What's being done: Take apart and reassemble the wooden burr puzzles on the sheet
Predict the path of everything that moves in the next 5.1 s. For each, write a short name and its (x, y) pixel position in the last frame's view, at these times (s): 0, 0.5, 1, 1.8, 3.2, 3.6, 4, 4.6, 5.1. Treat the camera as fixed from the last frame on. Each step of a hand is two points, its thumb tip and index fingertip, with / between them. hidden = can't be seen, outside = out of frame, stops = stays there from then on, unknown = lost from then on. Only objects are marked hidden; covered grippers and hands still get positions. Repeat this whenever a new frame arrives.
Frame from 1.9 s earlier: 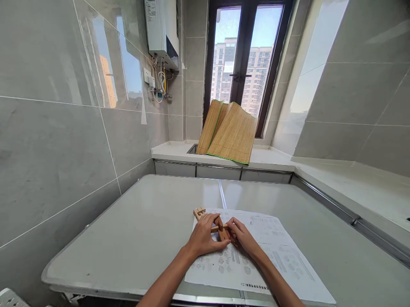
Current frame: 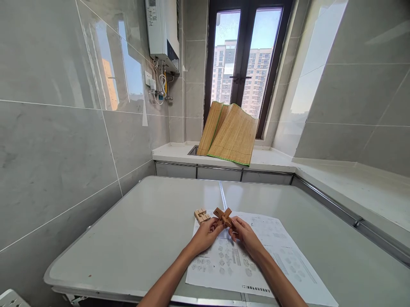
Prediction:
brown wooden piece with closed slot: (224, 217) (225, 223) (224, 221) (222, 222) (223, 228) (232, 221) (226, 229) hidden hidden
brown notched flat wooden piece: (224, 217) (220, 223) (218, 220) (216, 221) (219, 224) (213, 218) (212, 216) (219, 226) (219, 224)
brown notched flat wooden piece: hidden hidden hidden hidden hidden (220, 215) (216, 211) (223, 225) (223, 228)
left hand: (224, 225)/(224, 227) (224, 225)/(222, 228) (220, 220)/(220, 223) (228, 232)/(218, 210) (230, 243)/(224, 215) (223, 223)/(216, 211) (204, 206)/(217, 215) (219, 214)/(232, 224) (218, 214)/(230, 223)
right hand: (232, 219)/(230, 227) (233, 217)/(229, 216) (231, 220)/(226, 219) (229, 224)/(227, 221) (232, 218)/(227, 216) (228, 227)/(235, 212) (224, 236)/(225, 215) (220, 241)/(225, 212) (223, 239)/(225, 214)

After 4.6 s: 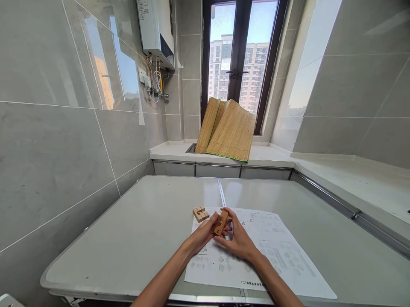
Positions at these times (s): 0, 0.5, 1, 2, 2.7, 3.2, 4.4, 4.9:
brown notched flat wooden piece: (221, 223) (222, 225) (224, 224) (226, 223) (230, 221) (226, 223) (217, 224) (217, 227)
left hand: (217, 212)/(230, 222) (216, 212)/(228, 221) (216, 213)/(229, 222) (217, 213)/(225, 215) (217, 217)/(217, 219) (217, 221)/(210, 232) (208, 220)/(208, 218) (211, 229)/(214, 222)
right hand: (218, 239)/(223, 209) (222, 237)/(222, 212) (222, 237)/(223, 211) (223, 234)/(224, 211) (226, 227)/(232, 212) (223, 231)/(227, 212) (220, 236)/(222, 214) (218, 240)/(219, 218)

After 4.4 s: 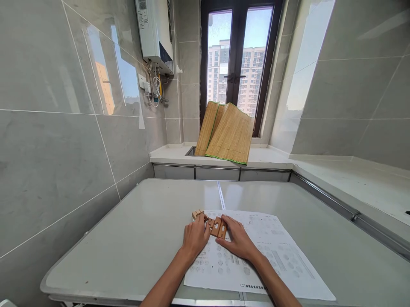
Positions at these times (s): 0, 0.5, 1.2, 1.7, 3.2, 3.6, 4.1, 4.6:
brown wooden piece with closed slot: (222, 230) (221, 234) (219, 238) (207, 242) stops
pale notched wooden bar: (195, 215) (195, 216) (196, 217) (197, 219) (196, 211) (222, 226) (220, 220) (208, 215)
pale notched wooden bar: (198, 213) (198, 214) (199, 216) (201, 217) (199, 210) (227, 225) (229, 220) (228, 223)
pale notched wooden bar: (201, 212) (202, 214) (202, 215) (203, 215) (202, 210) (231, 224) (234, 219) (229, 224)
left hand: (207, 223)/(208, 221) (210, 232)/(213, 225) (200, 219)/(198, 212) (194, 212)/(193, 212) (204, 212)/(199, 203) (234, 236)/(230, 213) (228, 229)/(224, 215) (209, 205)/(215, 211)
right hand: (219, 239)/(221, 217) (217, 243)/(218, 221) (218, 253)/(218, 224) (217, 236)/(215, 230) (227, 227)/(225, 234) (230, 217)/(221, 219) (229, 218)/(226, 221) (227, 225)/(228, 229)

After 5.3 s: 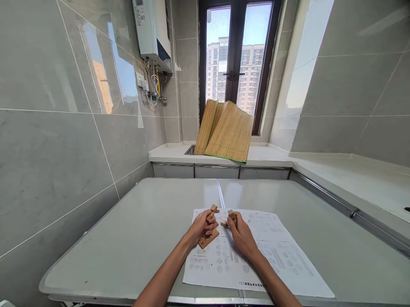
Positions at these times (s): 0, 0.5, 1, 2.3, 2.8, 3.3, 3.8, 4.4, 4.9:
pale notched wooden bar: (213, 211) (216, 208) (215, 207) (216, 208) (223, 213) (222, 213) (224, 214) (217, 218) (219, 220)
pale notched wooden bar: (231, 215) (233, 220) (234, 220) (233, 211) (223, 211) (220, 213) (219, 217) (215, 221) (222, 222)
left hand: (213, 210)/(219, 213) (212, 208)/(216, 219) (212, 207)/(217, 217) (216, 211)/(218, 215) (221, 216)/(223, 221) (224, 222)/(222, 222) (224, 222)/(223, 222) (219, 213)/(220, 220) (221, 217)/(221, 221)
right hand: (229, 219)/(228, 220) (238, 219)/(233, 217) (226, 226)/(227, 225) (235, 214)/(231, 218) (231, 216)/(226, 220) (228, 218)/(228, 221) (227, 221)/(228, 224) (230, 216)/(227, 220) (227, 217)/(225, 220)

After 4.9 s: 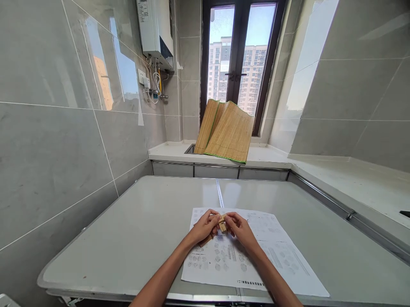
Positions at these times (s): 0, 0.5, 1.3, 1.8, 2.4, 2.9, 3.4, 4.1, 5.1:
pale notched wooden bar: (218, 219) (214, 211) (217, 215) (217, 217) (218, 219) (219, 221) (222, 221) (257, 214) (261, 217)
pale notched wooden bar: (220, 221) (216, 218) (220, 219) (220, 218) (220, 221) (221, 221) (222, 221) (257, 214) (261, 217)
pale notched wooden bar: (223, 226) (225, 224) (222, 222) (223, 220) (221, 222) (222, 222) (222, 222) (257, 214) (261, 217)
left hand: (220, 216)/(220, 220) (213, 208)/(212, 213) (218, 216)/(219, 218) (219, 218)/(220, 214) (226, 231)/(224, 212) (228, 233)/(224, 213) (229, 237)/(227, 213) (213, 216)/(213, 212) (203, 215)/(200, 225)
right hand: (226, 216)/(223, 219) (224, 226)/(225, 227) (225, 221)/(225, 221) (224, 222)/(224, 222) (225, 221)/(222, 221) (230, 215)/(225, 217) (228, 214)/(228, 228) (256, 214)/(256, 217) (216, 238)/(213, 233)

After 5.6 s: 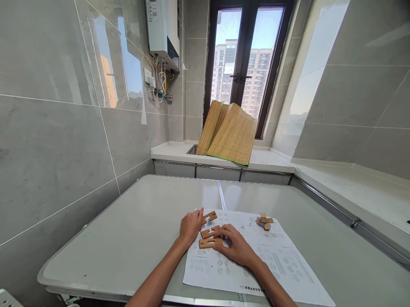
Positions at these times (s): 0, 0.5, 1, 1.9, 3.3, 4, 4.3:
brown wooden piece with closed slot: (210, 243) (212, 241) (222, 224) (231, 214) (228, 214) stops
brown notched flat wooden piece: (209, 217) (204, 207) (211, 208) (224, 215) stops
left hand: (203, 210)/(202, 223) (202, 202)/(201, 215) (211, 208)/(209, 213) (221, 216)/(222, 221) (222, 217)/(223, 224) (220, 216)/(222, 223) (221, 217)/(225, 221)
right hand: (216, 246)/(214, 239) (217, 244)/(217, 239) (226, 226)/(225, 227) (234, 220)/(229, 211) (231, 223)/(227, 209) (234, 219)/(227, 208) (232, 219)/(226, 208)

